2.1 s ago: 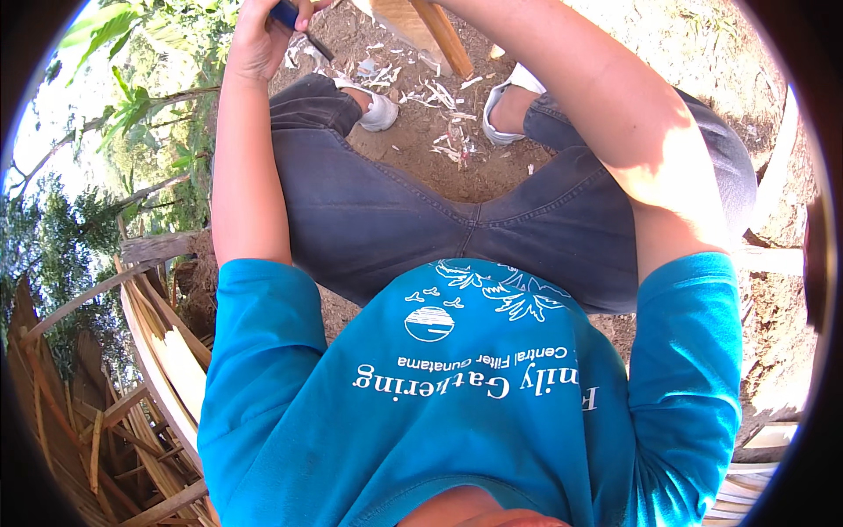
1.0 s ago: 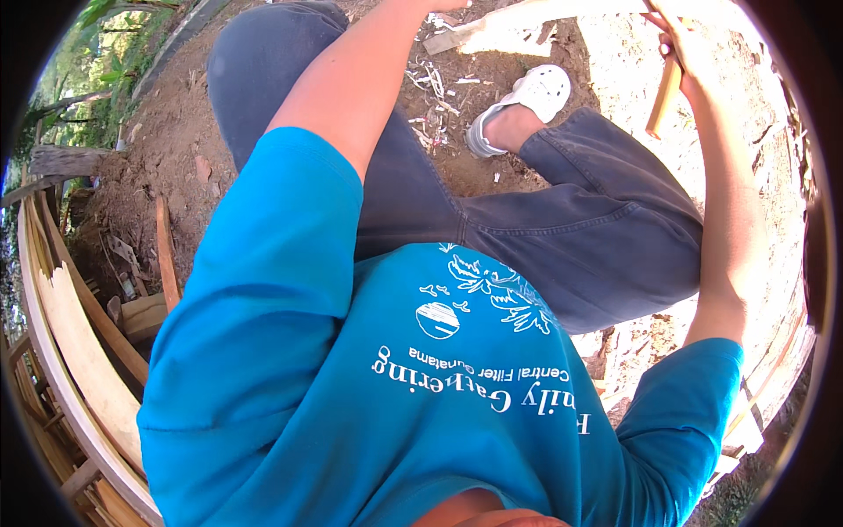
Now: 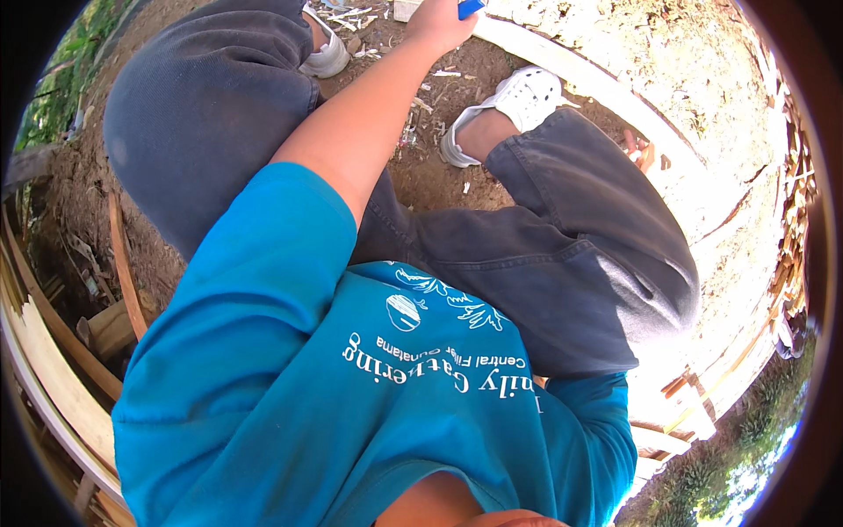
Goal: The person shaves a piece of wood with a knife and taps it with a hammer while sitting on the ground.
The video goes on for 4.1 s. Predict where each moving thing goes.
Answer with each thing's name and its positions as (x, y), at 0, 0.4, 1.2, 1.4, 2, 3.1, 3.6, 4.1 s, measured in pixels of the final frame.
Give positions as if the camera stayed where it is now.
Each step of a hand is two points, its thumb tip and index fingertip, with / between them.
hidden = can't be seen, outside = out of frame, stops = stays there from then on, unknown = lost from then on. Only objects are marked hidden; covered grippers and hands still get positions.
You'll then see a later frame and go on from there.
claw hammer with wooden handle: (645, 158) (687, 241) (690, 184) (672, 174) (684, 168) (652, 128) (653, 140) (654, 140)
blue-handled chisel: (465, 9) (585, 79) (613, 51) (615, 44) (615, 40) (605, 41) stops
left hand: (470, 13)/outside (588, 87)/(587, 81) (614, 59)/(610, 48) (616, 51)/(610, 43) (615, 22)/(627, 37) (603, 22)/(613, 32) (607, 21)/(616, 34) (605, 56)/(597, 55)
right hand: (656, 168)/(652, 165) (692, 245)/(688, 239) (713, 151)/(705, 124) (689, 132)/(682, 109) (706, 134)/(699, 115) (668, 101)/(661, 95) (662, 101)/(656, 99) (665, 103)/(659, 103)

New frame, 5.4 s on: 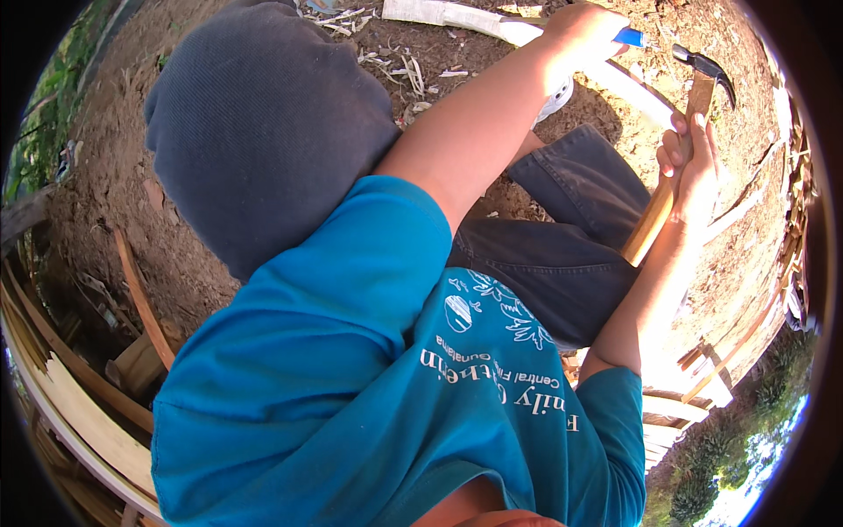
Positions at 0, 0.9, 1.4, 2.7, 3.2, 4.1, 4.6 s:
claw hammer with wooden handle: (682, 152) (655, 154) (653, 150) (669, 147) (654, 144) stops
blue-handled chisel: (623, 36) (621, 48) (615, 47) (607, 48) (614, 41) (609, 42) (596, 46)
left hand: (625, 14)/(630, 33) (624, 41)/(628, 50) (623, 39)/(630, 49) (609, 50)/(607, 57) (623, 22)/(630, 44) (617, 22)/(626, 38) (591, 54)/(596, 41)
right hand: (694, 116)/(689, 118) (670, 111)/(664, 112) (667, 108)/(663, 108) (676, 108)/(675, 111) (659, 102)/(656, 98) (670, 103)/(666, 100) (662, 104)/(658, 103)

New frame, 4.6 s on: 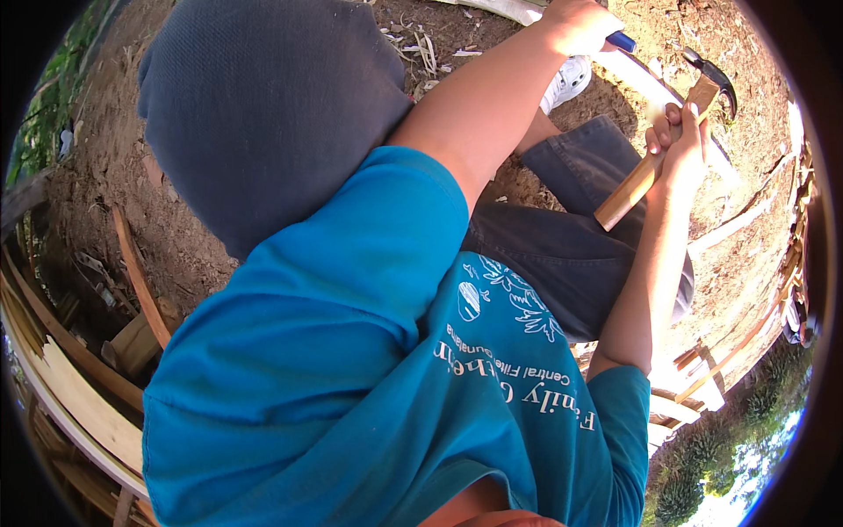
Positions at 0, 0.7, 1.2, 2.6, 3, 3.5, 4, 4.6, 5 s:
claw hammer with wooden handle: (672, 136) (655, 191) (614, 152) (649, 158) (638, 150) (637, 152) (635, 152) (622, 157) (621, 163)
blue-handled chisel: (615, 38) (634, 48) (625, 51) (641, 39) (638, 44) (636, 48) (633, 53) (626, 62) (628, 72)
left hand: (610, 45)/(615, 33) (630, 57)/(629, 45) (623, 56)/(621, 45) (637, 51)/(628, 44) (634, 56)/(628, 46) (631, 56)/(624, 44) (624, 57)/(620, 45) (617, 63)/(619, 51) (612, 70)/(622, 58)
right hand: (681, 102)/(676, 101) (683, 155)/(675, 138) (625, 115)/(624, 117) (677, 126)/(676, 115) (656, 115)/(657, 107) (655, 117)/(655, 117) (657, 117)/(656, 118) (642, 118)/(641, 125) (645, 124)/(645, 131)

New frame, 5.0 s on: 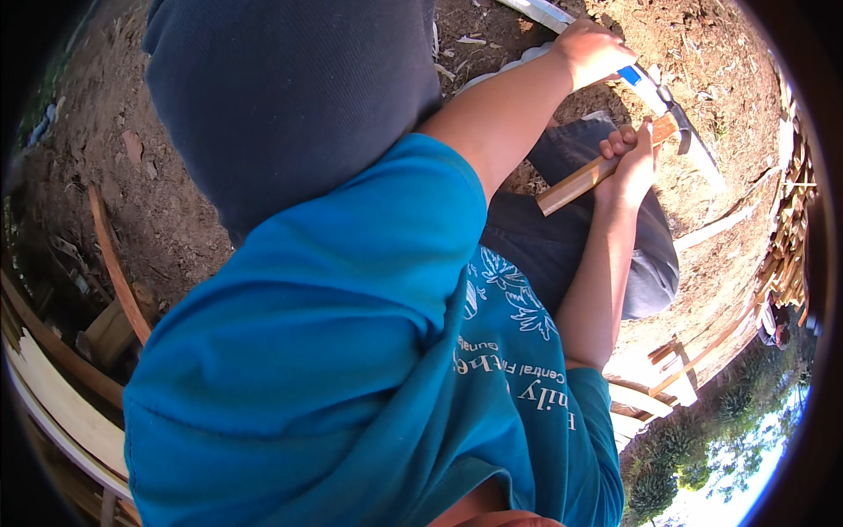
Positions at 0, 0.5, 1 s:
blue-handled chisel: (627, 72) (630, 53) (630, 52)
left hand: (611, 69)/(622, 59) (626, 42)/(634, 50) (628, 28)/(638, 41)

